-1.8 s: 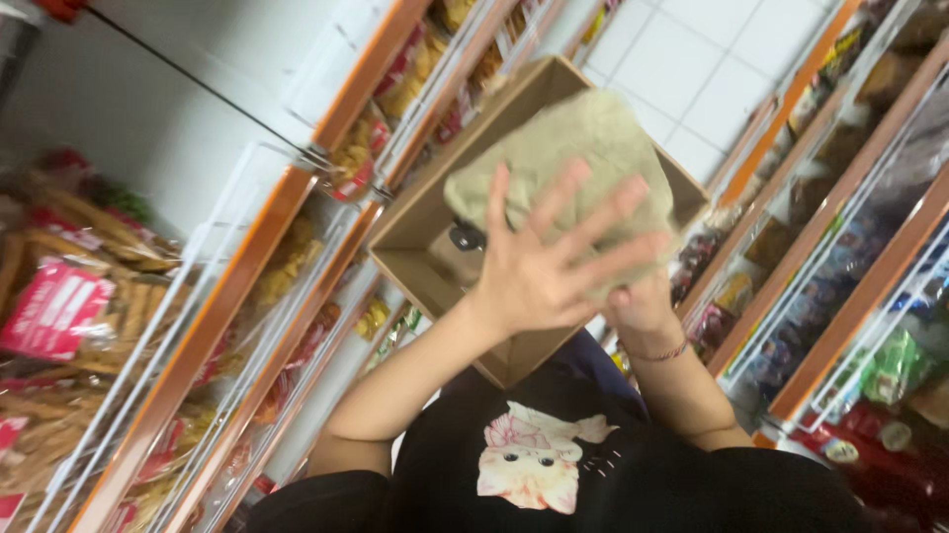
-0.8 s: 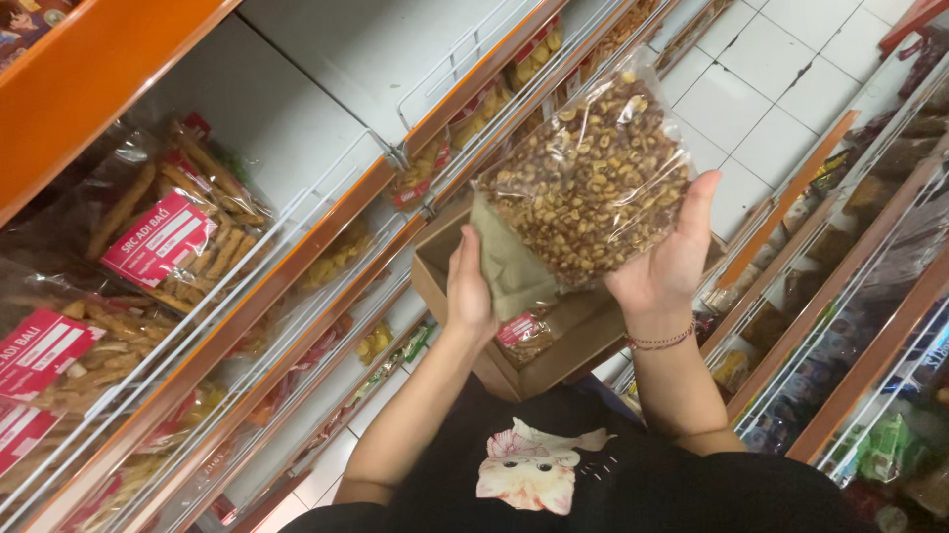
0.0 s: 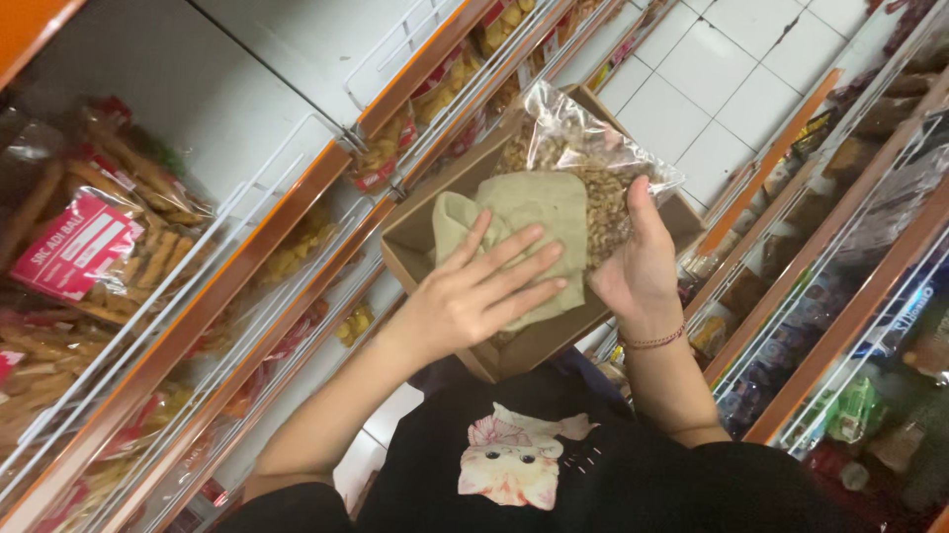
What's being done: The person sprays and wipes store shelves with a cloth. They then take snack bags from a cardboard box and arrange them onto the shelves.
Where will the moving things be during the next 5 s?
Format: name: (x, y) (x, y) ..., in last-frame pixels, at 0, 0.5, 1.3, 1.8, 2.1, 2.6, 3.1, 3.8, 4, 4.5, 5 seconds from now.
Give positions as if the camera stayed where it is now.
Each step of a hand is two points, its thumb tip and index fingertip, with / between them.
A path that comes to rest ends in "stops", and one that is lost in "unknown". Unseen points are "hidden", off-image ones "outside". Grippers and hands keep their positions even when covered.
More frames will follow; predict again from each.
clear bag of peanut snack: (586, 181) (562, 170) (600, 212) (709, 189) (708, 216) (706, 229) (674, 204) (644, 201) (591, 216) (598, 173) (568, 190)
olive green cloth: (519, 237) (536, 214) (545, 153) (548, 287) (516, 293) stops
black and white checkered cloth: hidden hidden hidden (534, 228) (534, 228) (533, 233) (514, 139) (579, 209) (537, 127) (467, 216) (459, 225)
left hand: (520, 304)/(551, 277) (601, 258)/(612, 217) (563, 197)/(587, 155) (544, 296)/(548, 293) (548, 284)/(561, 270) (538, 237)/(539, 234) (543, 180)/(503, 125) (621, 262)/(641, 218) (569, 191)/(563, 125) (442, 209)/(440, 178) (518, 257)/(476, 204)
right hand: (642, 176)/(588, 154) (635, 216)/(574, 167) (661, 194)/(610, 148) (803, 211)/(761, 169) (788, 237)/(753, 198) (777, 252)/(741, 213) (752, 223)/(722, 176) (654, 227)/(595, 193) (661, 197)/(598, 160) (716, 181)/(653, 129) (596, 214)/(603, 158)

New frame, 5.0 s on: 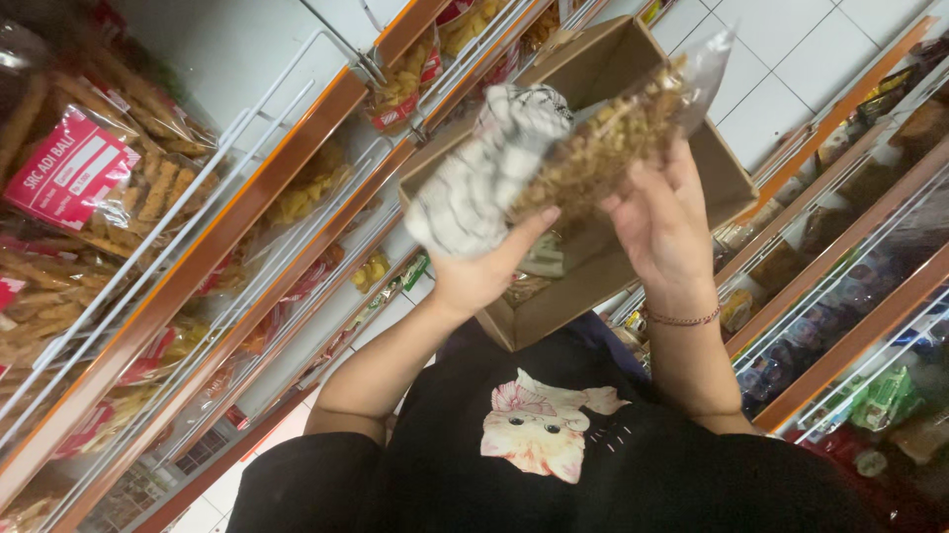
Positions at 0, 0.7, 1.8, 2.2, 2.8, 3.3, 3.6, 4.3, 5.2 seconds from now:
clear bag of peanut snack: (611, 141) (557, 265) (547, 184) (358, 252) outside outside outside outside outside
black and white checkered cloth: (482, 175) (557, 135) (475, 281) (451, 324) hidden hidden hidden hidden hidden
left hand: (546, 216)/(503, 151) (606, 219)/(607, 154) (488, 219)/(490, 190) (331, 320)/(316, 281) outside outside outside outside outside
right hand: (640, 172)/(654, 105) (631, 197)/(581, 157) (577, 210)/(560, 152) (419, 290)/(402, 226) outside/(63, 506) outside outside outside outside

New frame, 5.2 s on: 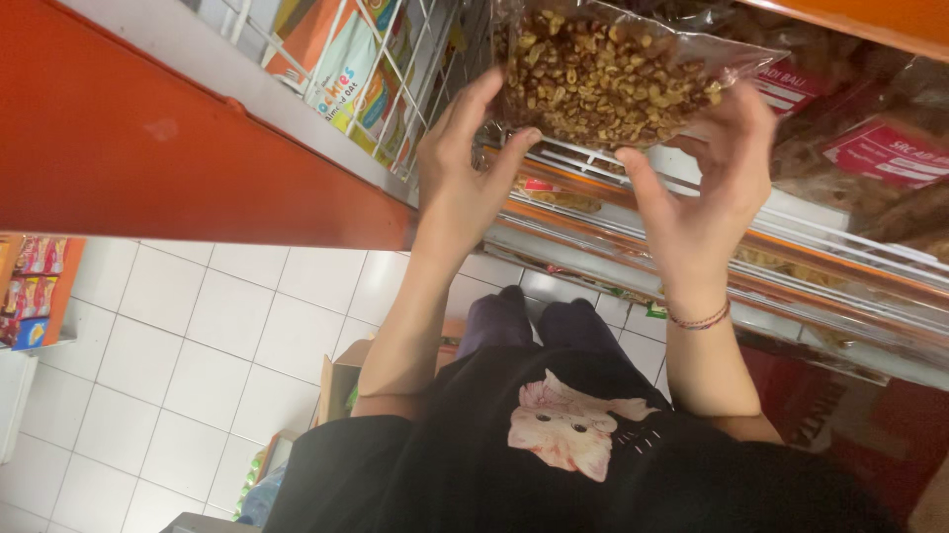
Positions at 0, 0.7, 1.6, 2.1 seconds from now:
clear bag of peanut snack: (611, 77) (609, 63) (592, 71) (592, 71)
left hand: (531, 128)/(501, 68) (520, 104)/(497, 61) (573, 191)/(569, 177) (916, 400)/outside
right hand: (631, 147)/(715, 100) (619, 142)/(600, 103) (615, 188)/(617, 161) (947, 392)/outside

